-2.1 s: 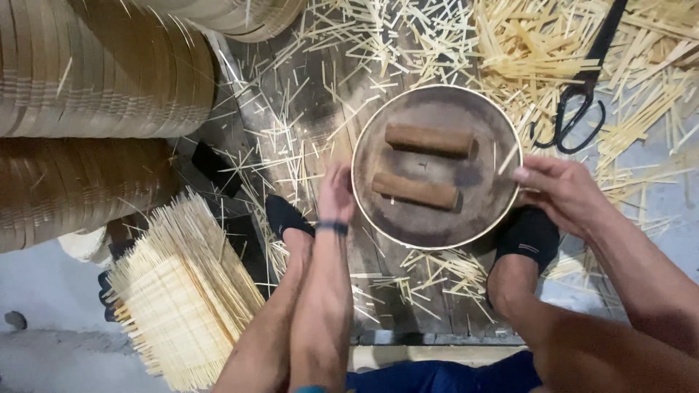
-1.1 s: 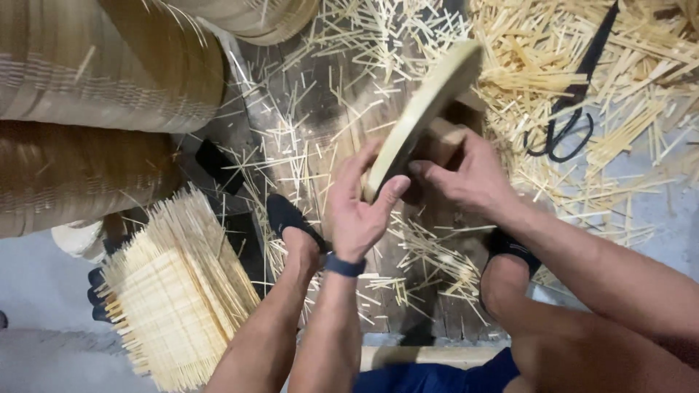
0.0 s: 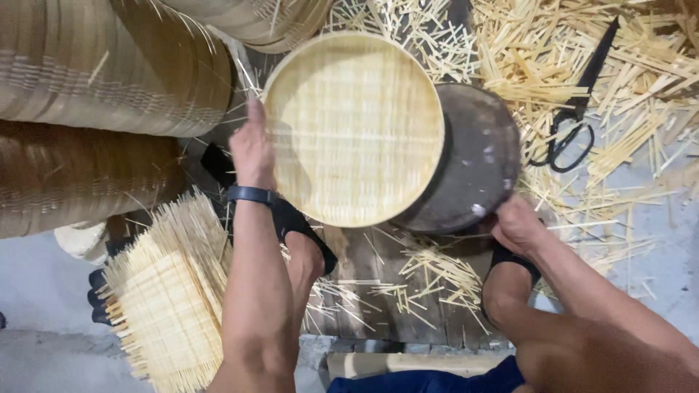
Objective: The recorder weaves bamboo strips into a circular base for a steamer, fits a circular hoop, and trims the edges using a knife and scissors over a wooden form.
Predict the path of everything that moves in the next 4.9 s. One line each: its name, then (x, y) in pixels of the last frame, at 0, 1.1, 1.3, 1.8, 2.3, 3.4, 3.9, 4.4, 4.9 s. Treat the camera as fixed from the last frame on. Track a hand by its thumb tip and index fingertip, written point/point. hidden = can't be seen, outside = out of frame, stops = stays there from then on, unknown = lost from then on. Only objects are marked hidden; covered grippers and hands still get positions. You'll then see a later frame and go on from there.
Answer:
round woven bamboo tray: (352, 129) (420, 159) (420, 154) (424, 148) outside hidden hidden hidden hidden
round wooden form with two handles: (457, 158) (396, 140) stops
woven bamboo mat: (169, 306) (169, 306) (169, 306) (169, 306) (169, 306) (169, 306) (169, 306) (142, 333) (47, 364)
left hand: (254, 99)/(277, 126) (409, 249)/(434, 227) (407, 247)/(434, 225) (399, 240)/(420, 217) outside (181, 113)/(151, 67) (202, 298)/(183, 308) (199, 307)/(196, 305) (76, 340)/(73, 340)
right hand: (485, 198)/(475, 192) (513, 145)/(491, 151) (507, 147)/(488, 153) (534, 151)/(511, 158) (529, 183)/(514, 185) (510, 189)/(499, 190) (487, 191)/(484, 190) (484, 194)/(482, 187) (493, 189)/(490, 188)

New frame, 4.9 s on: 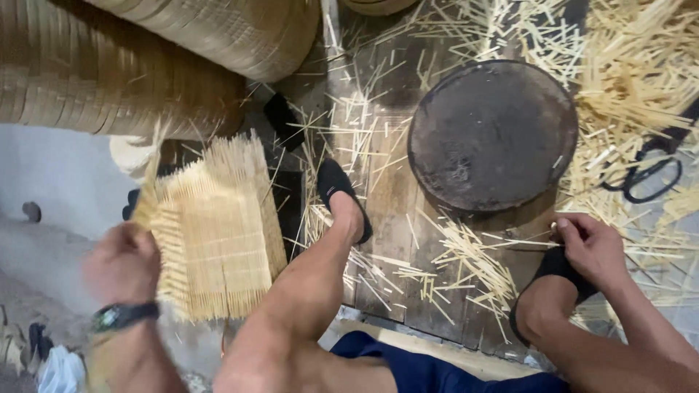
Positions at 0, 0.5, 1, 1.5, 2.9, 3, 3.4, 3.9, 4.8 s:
woven bamboo mat: (137, 240) (498, 145) (511, 139) (497, 145) (507, 143) stops
bamboo hoop: hidden hidden hidden hidden hidden hidden (609, 124) (573, 107) (516, 121)
left hand: (147, 231)/(143, 230) (466, 228)/(487, 213) (423, 143)/(415, 137) (419, 150)/(404, 139) (469, 112)/(469, 96) (483, 101)/(508, 92) (442, 98)/(462, 112) (430, 112)/(435, 140) (403, 143)/(407, 120)
right hand: (563, 221)/(558, 220) (590, 163)/(581, 159) (591, 160)/(595, 153) outside unknown

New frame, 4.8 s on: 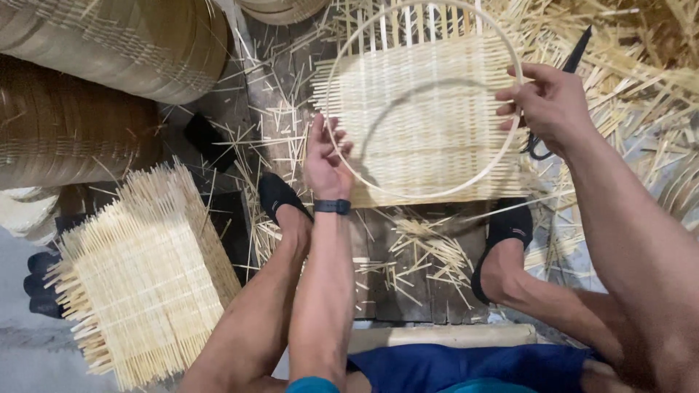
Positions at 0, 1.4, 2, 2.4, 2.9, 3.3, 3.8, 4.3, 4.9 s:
woven bamboo mat: (417, 118) (417, 118) (417, 118) (417, 118) (424, 122) (426, 118) (420, 124) (417, 118) (397, 124)
bamboo hoop: (424, 98) (421, 127) (421, 133) (432, 117) (424, 128) (425, 124) (420, 128) (417, 120) (397, 125)
left hand: (323, 140)/(322, 114) (349, 149)/(342, 144) (350, 147)/(341, 140) (399, 59)/(397, 64) (405, 66)/(403, 68) (403, 53)/(395, 76) (399, 62)/(390, 74) (345, 99)/(343, 118) (323, 100)/(318, 113)
right hand: (509, 91)/(511, 74) (488, 113)/(495, 110) (472, 136)/(486, 111) (418, 189)/(397, 151) (421, 67)/(426, 58) (432, 42)/(438, 52) (442, 42)/(443, 54) (350, 74)/(390, 84) (451, 93)/(457, 72)

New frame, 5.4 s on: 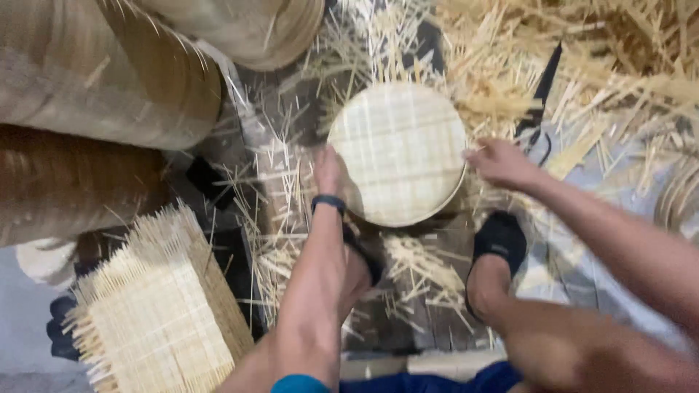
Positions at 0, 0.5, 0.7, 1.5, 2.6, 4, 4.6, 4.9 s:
round wooden form with two handles: hidden (406, 170) (420, 171) (414, 163) (408, 167) (410, 175) (414, 182) (417, 180)
woven bamboo mat: (396, 153) (407, 166) (421, 170) (415, 162) (408, 166) (411, 174) (415, 180) (418, 178)
bamboo hoop: (396, 155) (407, 169) (421, 170) (415, 160) (408, 164) (411, 172) (415, 179) (418, 177)
large black scissors: (537, 109) (537, 109) (537, 109) (570, 149) (527, 164) (513, 132) (491, 141) (464, 137)
left hand: (328, 145)/(324, 149) (299, 162)/(294, 154) (326, 157)/(333, 157) (445, 165)/(374, 143) (438, 176)/(382, 135) (418, 217)/(417, 145) (436, 198)/(392, 153) (437, 155)/(371, 158)
right hand: (465, 154)/(479, 147) (521, 107)/(495, 116) (509, 142)/(490, 138) (554, 179)/(559, 183) (518, 182)/(543, 182) (527, 162)/(543, 152) (511, 151)/(533, 151) (492, 154)/(516, 140)

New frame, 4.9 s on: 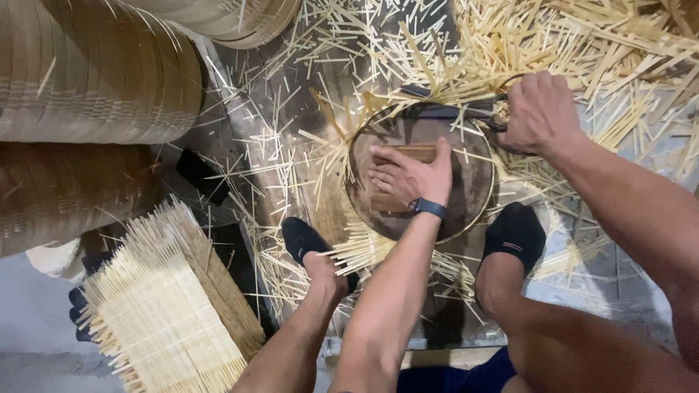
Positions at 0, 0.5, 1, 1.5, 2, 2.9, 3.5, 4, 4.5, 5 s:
round wooden form with two handles: (421, 171) (419, 176) (414, 175) (409, 174) (406, 169) (402, 167) (403, 165) (410, 168) (421, 173) (421, 180)
woven bamboo mat: (421, 172) (419, 176) (414, 175) (409, 174) (406, 169) (402, 167) (403, 165) hidden hidden hidden
bamboo hoop: (421, 171) (419, 176) (414, 175) (409, 174) (406, 169) (402, 167) (403, 165) (410, 168) (421, 173) (421, 180)
large black scissors: (475, 112) (468, 114) (468, 109) (481, 121) (502, 109) (490, 107) (486, 104) (488, 102) (486, 106) (486, 115)
left hand: (443, 141)/(367, 148) (457, 167)/(388, 133) (456, 193)/(411, 132) (441, 188)/(402, 138) (431, 199)/(417, 140) (412, 213)/(427, 163) (447, 198)/(436, 178) (441, 212)/(431, 198) (432, 226)/(429, 215) (410, 233)/(413, 223)
right hand: (508, 132)/(538, 114) (501, 130)/(537, 119) (505, 114)/(523, 109) (508, 145)/(533, 133) (527, 127)/(558, 120) (523, 109)/(537, 104) (527, 108)/(546, 112) (522, 116)/(549, 116) (517, 128)/(545, 110) (519, 135)/(545, 121)

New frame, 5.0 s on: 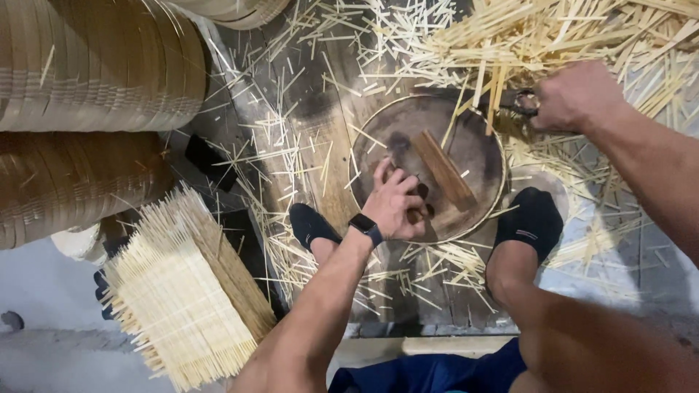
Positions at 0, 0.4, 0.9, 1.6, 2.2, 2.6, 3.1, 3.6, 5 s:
round wooden form with two handles: (427, 169) (424, 171) (416, 178) (430, 183) (433, 184) (436, 179) (417, 155) (411, 157) (464, 160)
bamboo hoop: (427, 169) (424, 171) (416, 178) (430, 183) (433, 184) (436, 179) (417, 155) (411, 157) (311, 129)
large black scissors: (497, 99) (657, 143) (654, 8) (602, 89) stops
left hand: (416, 225)/(419, 214) (419, 225)/(418, 214) (406, 178)/(405, 167) (438, 110)/(424, 110) (360, 165)/(361, 166) (355, 163)/(356, 162) (371, 201)/(381, 206) (386, 217)/(387, 218) (193, 120)/(224, 134)
right hand: (533, 119)/(562, 103) (630, 153)/(667, 159) (626, 16)/(667, 24) (492, 158)/(497, 160) (500, 180)/(506, 179) (513, 175)/(512, 183) (485, 182)/(485, 191) (473, 192)/(477, 190) (493, 185)/(482, 183)

